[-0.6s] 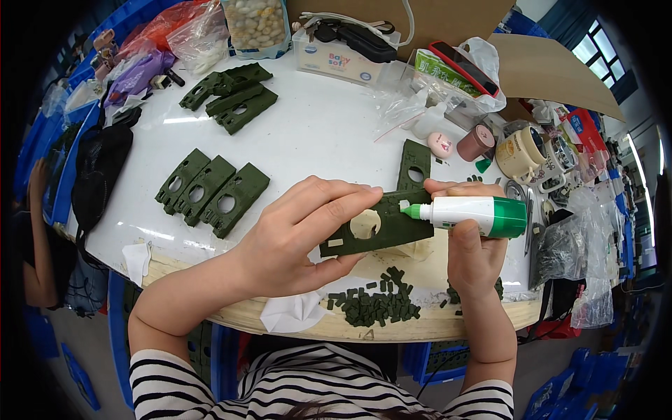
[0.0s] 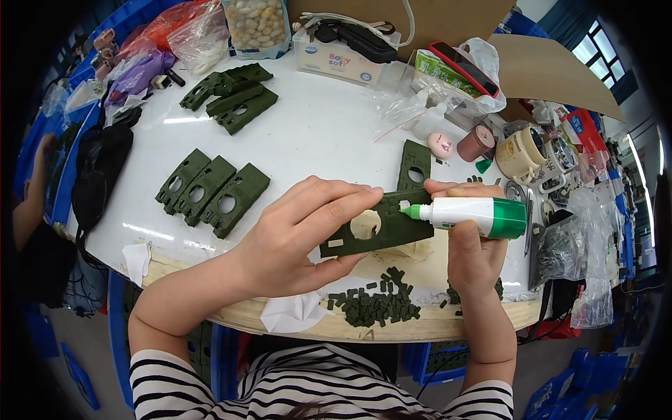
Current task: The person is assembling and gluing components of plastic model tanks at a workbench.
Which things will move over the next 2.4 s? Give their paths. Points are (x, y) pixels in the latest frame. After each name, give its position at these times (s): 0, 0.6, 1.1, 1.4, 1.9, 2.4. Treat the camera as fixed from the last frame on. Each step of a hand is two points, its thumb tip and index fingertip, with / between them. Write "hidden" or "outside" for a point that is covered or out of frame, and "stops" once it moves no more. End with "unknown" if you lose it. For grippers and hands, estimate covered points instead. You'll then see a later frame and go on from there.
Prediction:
green plastic tank hull: (380, 224) (360, 213) (367, 276) stops
white and green glue bottle: (469, 215) (476, 202) (435, 238) stops
left hand: (350, 249)/(379, 192) (343, 201)/(353, 137) (361, 258)/(392, 213) (361, 258)/(395, 213) (360, 259)/(392, 216) (359, 259)/(390, 217)
right hand: (459, 225)/(450, 192) (498, 206)/(460, 187) (419, 265)/(413, 214) (418, 263)/(414, 213) (414, 261)/(414, 213) (424, 259)/(415, 215)

